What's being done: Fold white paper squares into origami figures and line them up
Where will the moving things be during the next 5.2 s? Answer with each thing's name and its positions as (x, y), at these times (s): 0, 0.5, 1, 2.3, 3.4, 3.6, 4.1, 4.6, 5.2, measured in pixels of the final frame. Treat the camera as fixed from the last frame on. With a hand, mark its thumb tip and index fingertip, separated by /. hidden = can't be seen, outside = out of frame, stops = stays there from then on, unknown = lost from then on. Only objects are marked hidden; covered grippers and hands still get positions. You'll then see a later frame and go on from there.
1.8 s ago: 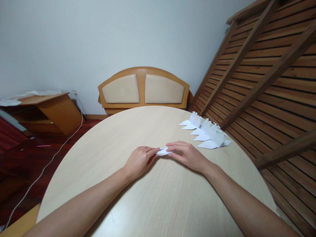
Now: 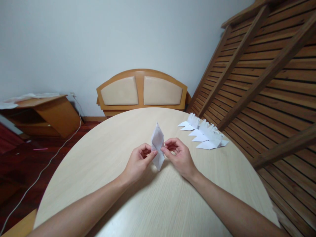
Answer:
right hand: (162, 148)/(164, 146) (161, 148)/(164, 147) (161, 149)/(164, 147) (159, 151)/(165, 153) (161, 153)/(161, 152) (164, 151)/(162, 149) (161, 151)/(162, 148) (161, 151)/(159, 150) (160, 151)/(157, 146)

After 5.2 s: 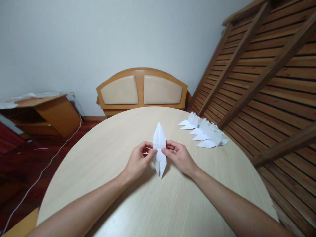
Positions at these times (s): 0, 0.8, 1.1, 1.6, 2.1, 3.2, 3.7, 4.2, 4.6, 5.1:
left hand: (158, 149)/(156, 149) (162, 154)/(159, 153) (162, 156)/(158, 154) (158, 150)/(154, 149) (159, 151)/(155, 150) (161, 152)/(159, 150) (160, 150)/(158, 154) (159, 152)/(154, 145) (157, 152)/(155, 146) (156, 152)/(160, 154)
right hand: (161, 150)/(158, 145) (159, 155)/(160, 146) (157, 160)/(158, 147) (156, 164)/(158, 154) (156, 164)/(156, 157) (160, 152)/(160, 152) (161, 153)/(162, 143) (162, 152)/(163, 150) (163, 152)/(163, 150) (165, 151)/(161, 152)

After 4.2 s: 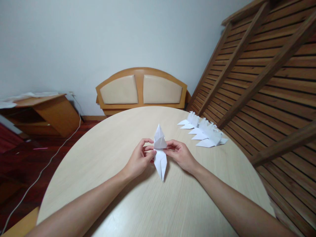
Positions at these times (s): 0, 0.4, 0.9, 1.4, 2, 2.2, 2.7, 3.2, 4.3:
white folded origami paper: (160, 151) (160, 149) (159, 149) (159, 148) (159, 142) (158, 144) (160, 154) (163, 156) (162, 149)
left hand: (159, 151)/(154, 144) (156, 151)/(154, 145) (155, 150)/(159, 152) (158, 152)/(156, 146) (156, 150)/(159, 146) (156, 150)/(159, 147) (158, 150)/(160, 150) (160, 150)/(160, 149) (159, 154)/(156, 152)
right hand: (161, 151)/(162, 148) (163, 151)/(163, 149) (164, 150)/(161, 151) (162, 152)/(161, 144) (163, 150)/(161, 146) (164, 149)/(162, 148) (161, 151)/(159, 147) (161, 152)/(160, 148) (164, 149)/(165, 140)

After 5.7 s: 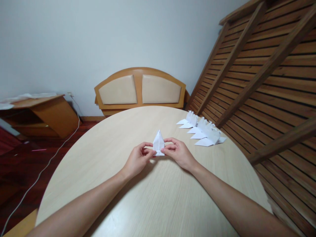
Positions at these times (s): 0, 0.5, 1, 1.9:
right hand: (160, 150)/(162, 143) (160, 150)/(163, 145) (162, 152)/(157, 152) (161, 150)/(165, 145)

